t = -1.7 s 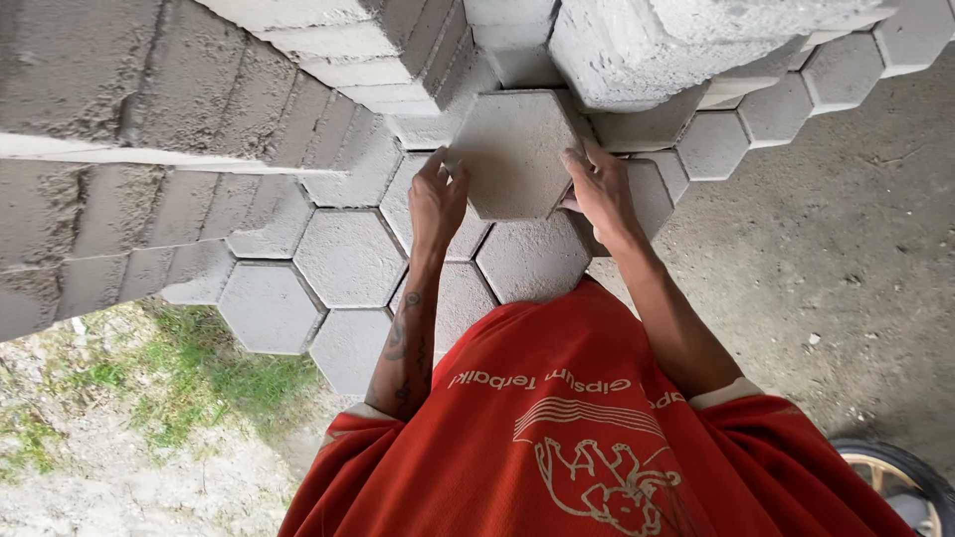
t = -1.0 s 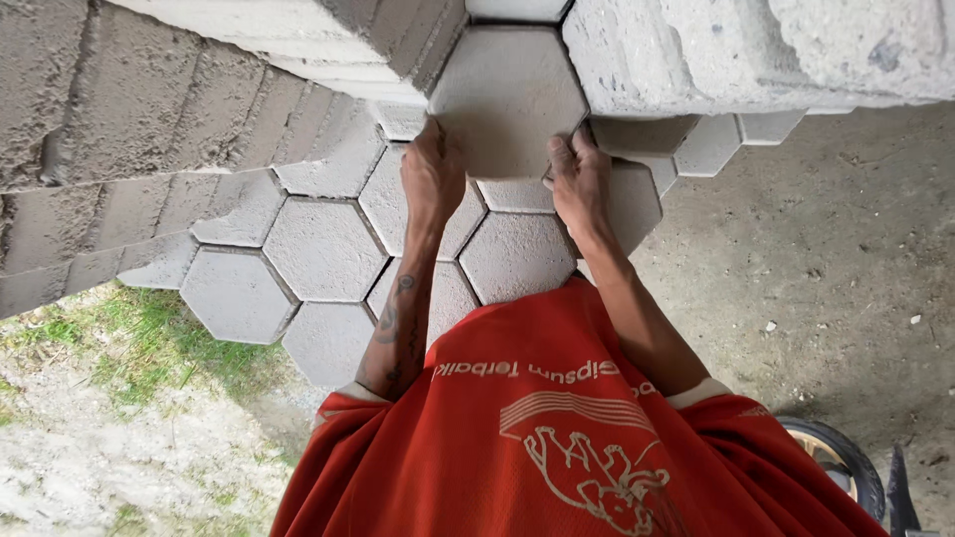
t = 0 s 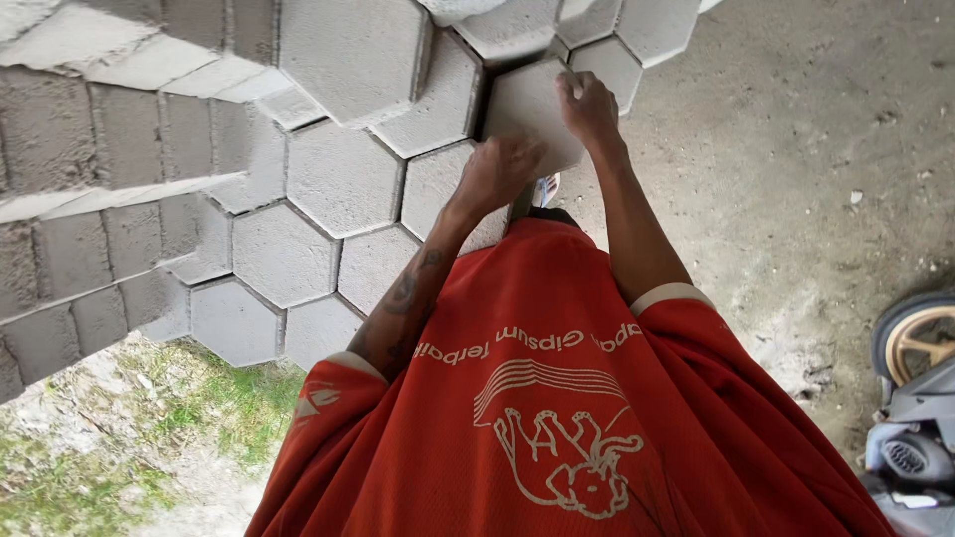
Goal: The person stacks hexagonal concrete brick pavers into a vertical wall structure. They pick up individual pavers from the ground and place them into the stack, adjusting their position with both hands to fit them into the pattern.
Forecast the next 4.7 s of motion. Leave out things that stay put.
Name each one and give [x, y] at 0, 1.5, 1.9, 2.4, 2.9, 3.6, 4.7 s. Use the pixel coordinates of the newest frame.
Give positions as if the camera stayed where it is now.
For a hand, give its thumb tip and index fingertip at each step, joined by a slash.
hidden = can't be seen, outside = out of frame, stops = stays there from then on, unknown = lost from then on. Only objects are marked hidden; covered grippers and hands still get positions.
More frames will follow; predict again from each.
grey hexagonal concrete paver: [533, 116] [617, 124] [377, 127] [304, 72] [303, 48] [302, 16] [302, 16]
grey hexagonal concrete paver: hidden hidden hidden [457, 112] [457, 112] [457, 112] [565, 124]
left hand: [542, 146]/[536, 137] [572, 129]/[548, 79] [326, 142]/[301, 126] [243, 92]/[229, 86] [331, 142]/[231, 109] [366, 142]/[331, 132] [537, 107]/[521, 94]
right hand: [563, 76]/[570, 85] [652, 135]/[689, 120] [410, 110]/[453, 71] [338, 49]/[376, 15] [344, 124]/[385, 41] [416, 75]/[426, 25] [595, 141]/[606, 142]

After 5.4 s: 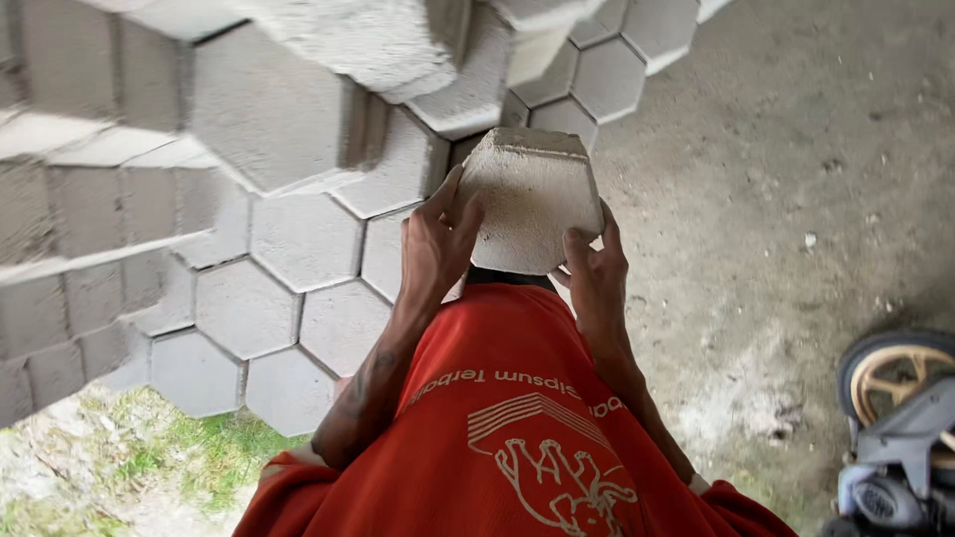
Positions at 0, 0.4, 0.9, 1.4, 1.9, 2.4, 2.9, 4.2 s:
grey hexagonal concrete paver: [528, 204] [260, 231] [156, 165] [162, 104] [178, 164] hidden hidden hidden
grey hexagonal concrete paver: hidden hidden hidden [483, 178] [483, 178] [483, 178] [479, 186] [563, 261]
left hand: [477, 202]/[461, 170] [192, 225]/[191, 208] [142, 229]/[84, 190] [229, 203]/[106, 165] [232, 222]/[124, 207] [426, 285]/[398, 260] [520, 242]/[515, 242] [551, 280]/[534, 288]
right hand: [568, 227]/[599, 197] [341, 232]/[369, 172] [261, 235]/[321, 154] [257, 195]/[275, 130] [280, 220]/[285, 143] [471, 245]/[478, 216] [492, 167]/[505, 150] [576, 240]/[582, 212]

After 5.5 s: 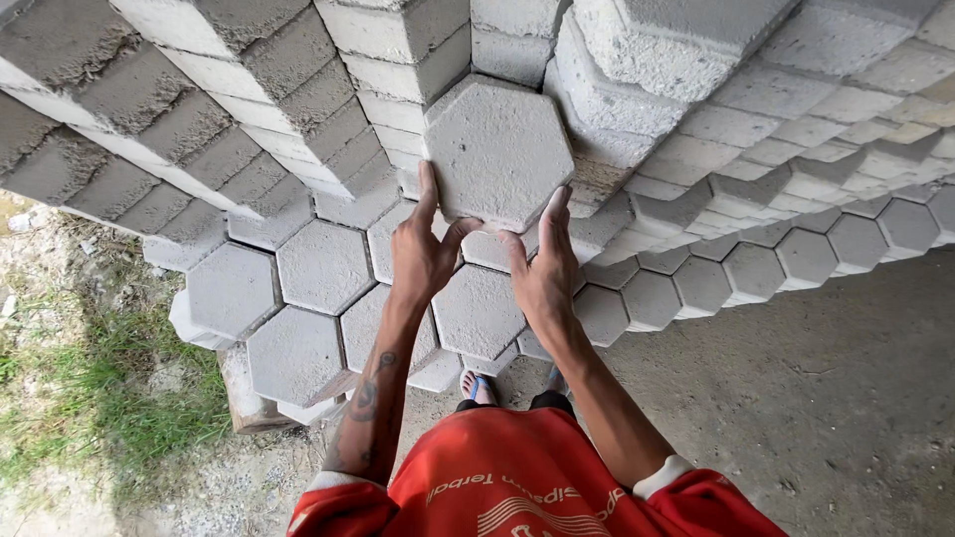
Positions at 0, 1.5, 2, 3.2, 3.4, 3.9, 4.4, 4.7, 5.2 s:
grey hexagonal concrete paver: [498, 154] hidden hidden hidden hidden [518, 95] [518, 95] [518, 95] hidden
grey hexagonal concrete paver: [553, 296] [553, 296] [545, 297] [585, 354] [604, 378] [559, 269] [522, 142] [523, 123] [509, 67]
left hand: [483, 223]/[427, 166] [594, 335]/[582, 319] [572, 341]/[561, 340] [570, 364]/[552, 361] [588, 385]/[565, 382] [531, 290]/[483, 272] [472, 127]/[430, 111] [506, 196]/[443, 140] [485, 131]/[425, 84]
right hand: [506, 232]/[563, 188] [613, 309]/[611, 300] [573, 290]/[576, 287] [607, 340]/[609, 326] [631, 360]/[637, 346] [631, 284]/[643, 247] [591, 165]/[623, 146] [542, 205]/[603, 159] [519, 145]/[575, 99]

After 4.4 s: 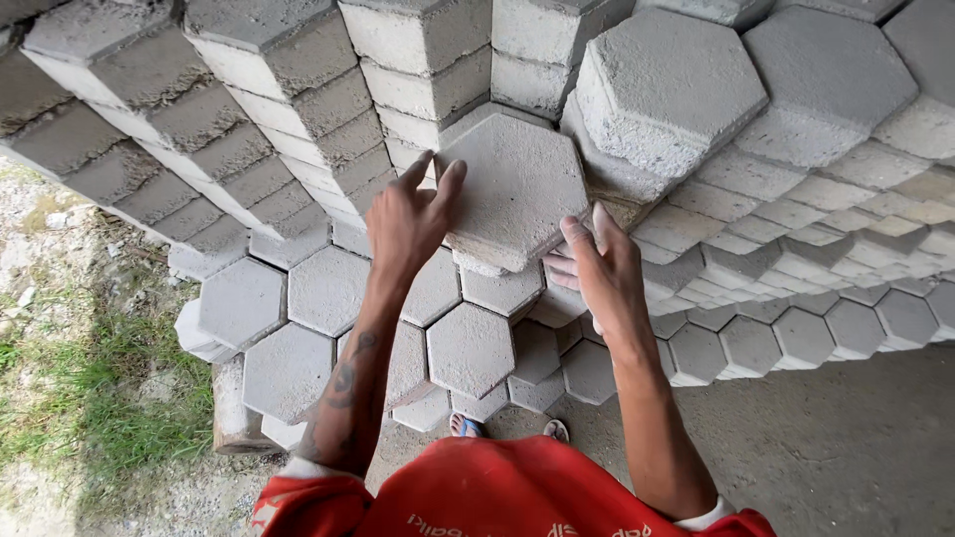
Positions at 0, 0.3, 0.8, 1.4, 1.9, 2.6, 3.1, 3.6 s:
grey hexagonal concrete paver: [510, 186] [514, 162] [506, 111] hidden hidden hidden hidden hidden
grey hexagonal concrete paver: [533, 352] [533, 352] [533, 352] [533, 352] [533, 352] [536, 359] [535, 378] [571, 416]
left hand: [460, 167]/[429, 152] [489, 231]/[438, 177] [478, 173]/[430, 129] [512, 238]/[472, 209] [571, 412]/[562, 407] [526, 391]/[518, 394] [521, 398]/[521, 390] [563, 421]/[532, 415]
right hand: [558, 208]/[595, 197] [519, 241]/[579, 208] [507, 188]/[560, 154] [582, 253]/[578, 239] [588, 364]/[590, 363] [549, 366]/[555, 376] [552, 358]/[559, 355] [595, 404]/[607, 402]

